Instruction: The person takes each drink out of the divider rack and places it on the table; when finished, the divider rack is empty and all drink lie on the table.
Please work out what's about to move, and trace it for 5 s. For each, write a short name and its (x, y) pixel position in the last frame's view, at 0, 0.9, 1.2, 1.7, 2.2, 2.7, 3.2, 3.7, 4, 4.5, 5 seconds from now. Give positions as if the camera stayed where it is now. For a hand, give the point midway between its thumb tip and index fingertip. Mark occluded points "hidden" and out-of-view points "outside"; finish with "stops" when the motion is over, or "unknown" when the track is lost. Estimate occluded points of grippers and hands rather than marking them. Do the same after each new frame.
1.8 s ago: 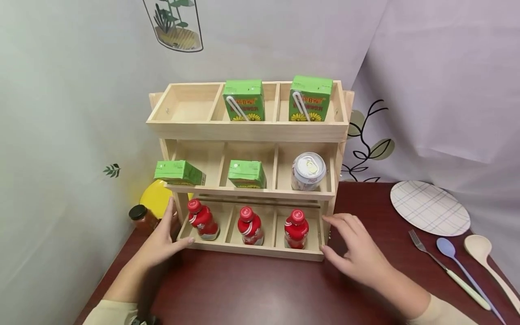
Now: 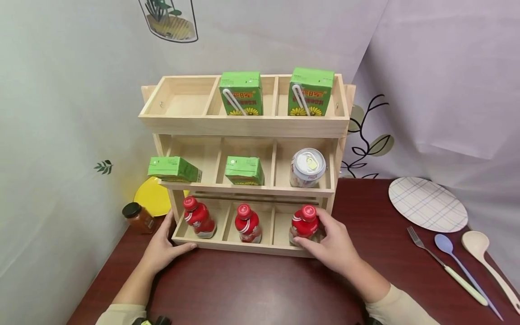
red drink bottle: (304, 225) (345, 207) (362, 200) (361, 200) (355, 205) (352, 200) (349, 194) (350, 184) (351, 181) (352, 175) (352, 172)
right hand: (297, 229) (340, 209) (357, 202) (355, 200) (351, 203) (348, 202) (346, 198) (346, 191) (347, 187) (347, 183) (347, 180)

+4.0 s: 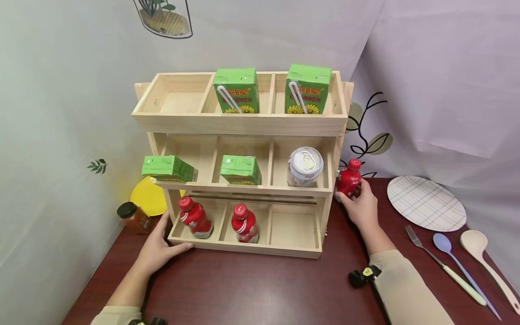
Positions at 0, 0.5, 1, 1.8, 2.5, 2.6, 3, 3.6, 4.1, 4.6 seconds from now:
right hand: (345, 186) (345, 182) (345, 179) (345, 182) (351, 186) (350, 190) (341, 206) (319, 248) (302, 251) (281, 244)

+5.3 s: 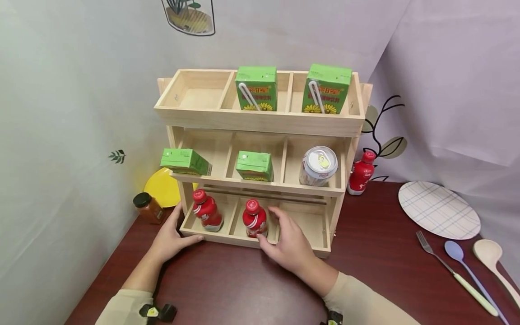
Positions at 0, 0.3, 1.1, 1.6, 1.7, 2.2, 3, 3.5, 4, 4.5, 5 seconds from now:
red drink bottle: (255, 218) (256, 218) (258, 223) (264, 220) (266, 220) (276, 219) (279, 229) (289, 231) (305, 231) (332, 229) (359, 229)
right hand: (261, 224) (254, 224) (254, 227) (263, 225) (265, 224) (276, 222) (280, 231) (292, 234) (310, 235) (335, 234) (362, 234)

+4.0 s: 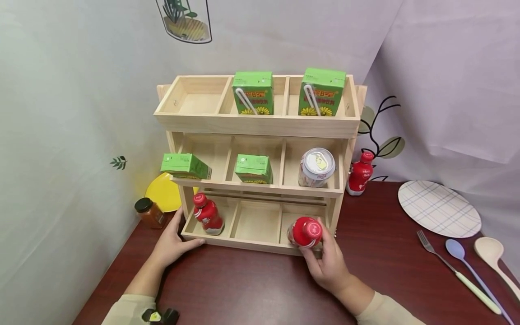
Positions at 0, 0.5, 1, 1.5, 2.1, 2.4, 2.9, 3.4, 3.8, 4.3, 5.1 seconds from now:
red drink bottle: (305, 232) (332, 230) (361, 229) (364, 222) (377, 213) (377, 212) (377, 206) (378, 200) (379, 193) (382, 181) (381, 175)
right hand: (309, 236) (335, 235) (361, 234) (368, 227) (379, 219) (379, 216) (379, 212) (382, 205) (384, 195) (386, 184) (386, 182)

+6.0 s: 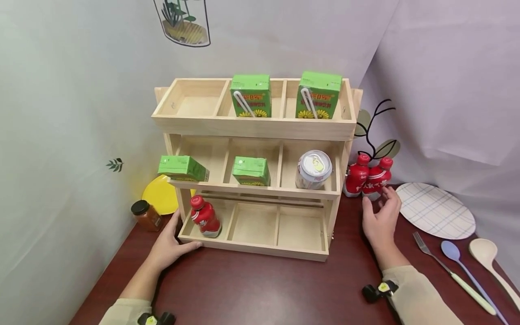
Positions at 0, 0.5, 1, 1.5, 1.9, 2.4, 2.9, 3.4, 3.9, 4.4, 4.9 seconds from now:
right hand: (377, 194) (354, 218) (330, 236) (322, 243) (312, 248) (298, 252) (287, 252) (269, 253) (256, 254) (237, 253) (229, 241)

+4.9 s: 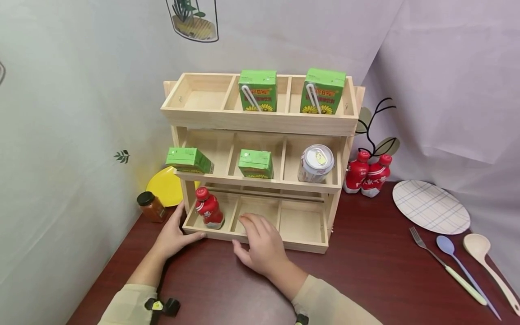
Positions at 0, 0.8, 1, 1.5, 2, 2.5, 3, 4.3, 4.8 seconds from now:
red drink bottle: (210, 208) (210, 208) (210, 208) (210, 208) (209, 207) (209, 207) (206, 215) (226, 236) (249, 241)
right hand: (233, 232) (209, 224) (208, 220) (208, 220) (208, 215) (206, 215) (202, 218) (221, 238) (243, 242)

